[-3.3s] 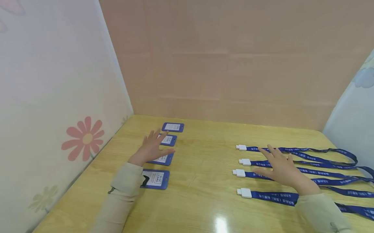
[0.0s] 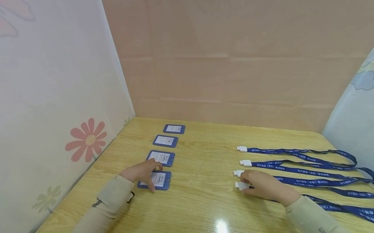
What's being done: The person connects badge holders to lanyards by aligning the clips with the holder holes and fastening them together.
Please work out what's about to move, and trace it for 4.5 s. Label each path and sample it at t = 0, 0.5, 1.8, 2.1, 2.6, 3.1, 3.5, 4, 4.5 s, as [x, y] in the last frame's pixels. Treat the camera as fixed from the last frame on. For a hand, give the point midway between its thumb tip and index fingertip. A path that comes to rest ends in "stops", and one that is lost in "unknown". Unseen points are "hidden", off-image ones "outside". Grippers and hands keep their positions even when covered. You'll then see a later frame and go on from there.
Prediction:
blue lanyard with white clip: [312, 199] [309, 198] [309, 199] [307, 198] [304, 198] [303, 199] [304, 199] [303, 200] [300, 200]
right hand: [246, 193] [244, 193] [240, 193] [240, 193] [239, 193] [237, 190] [235, 188] [233, 186] [232, 184]

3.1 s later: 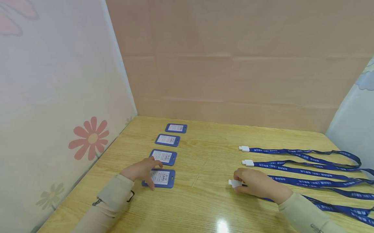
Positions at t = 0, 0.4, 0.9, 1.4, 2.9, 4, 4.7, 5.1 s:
blue lanyard with white clip: [309, 199] [309, 200] [308, 200] [307, 200] [304, 200] [299, 200] stops
right hand: [239, 190] [237, 188] [235, 186] [234, 183] [230, 184] [225, 185] stops

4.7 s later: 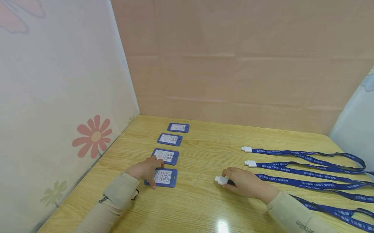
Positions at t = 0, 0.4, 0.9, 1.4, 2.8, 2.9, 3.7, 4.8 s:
blue lanyard with white clip: [301, 201] [300, 201] [298, 201] [297, 201] [294, 201] [294, 201] [292, 201] [288, 200]
right hand: [227, 185] [225, 185] [223, 185] [222, 185] [216, 184] [215, 184] [211, 184] [206, 184]

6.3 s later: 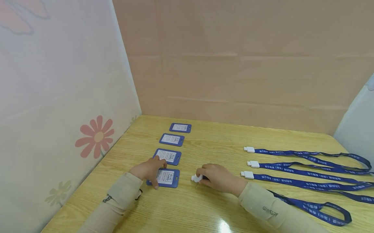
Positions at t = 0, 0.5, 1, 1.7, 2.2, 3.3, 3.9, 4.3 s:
blue lanyard with white clip: [286, 200] [285, 199] [283, 199] [281, 199] [279, 199] [276, 198] stops
right hand: [202, 183] [200, 183] [197, 183] [195, 183] [193, 183] [189, 184] stops

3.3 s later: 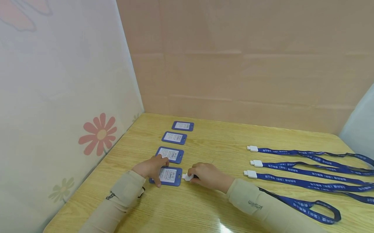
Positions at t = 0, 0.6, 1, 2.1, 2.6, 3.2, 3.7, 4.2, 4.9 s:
blue lanyard with white clip: [280, 198] [278, 198] [278, 198] [275, 197] [276, 197] [247, 193] stops
left hand: [166, 180] [166, 180] [166, 180] [168, 180] [168, 180] [167, 181] [170, 176] [176, 154] [173, 157]
right hand: [192, 183] [190, 183] [190, 183] [190, 183] [189, 183] [214, 169] [255, 173] [254, 177] [253, 180]

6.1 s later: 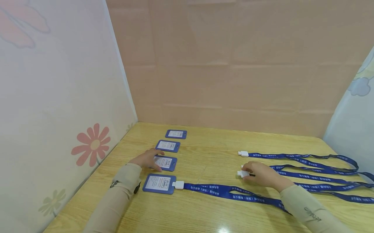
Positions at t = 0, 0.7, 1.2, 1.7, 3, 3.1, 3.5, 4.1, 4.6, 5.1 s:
blue lanyard with white clip: [314, 188] [315, 188] [315, 187] [311, 186] [303, 184] [302, 184] [300, 183] [298, 183] [296, 183] [293, 181]
right hand: [247, 179] [248, 175] [248, 172] [243, 170] [235, 169] [235, 169] [232, 169] [229, 168] [227, 168] [226, 167]

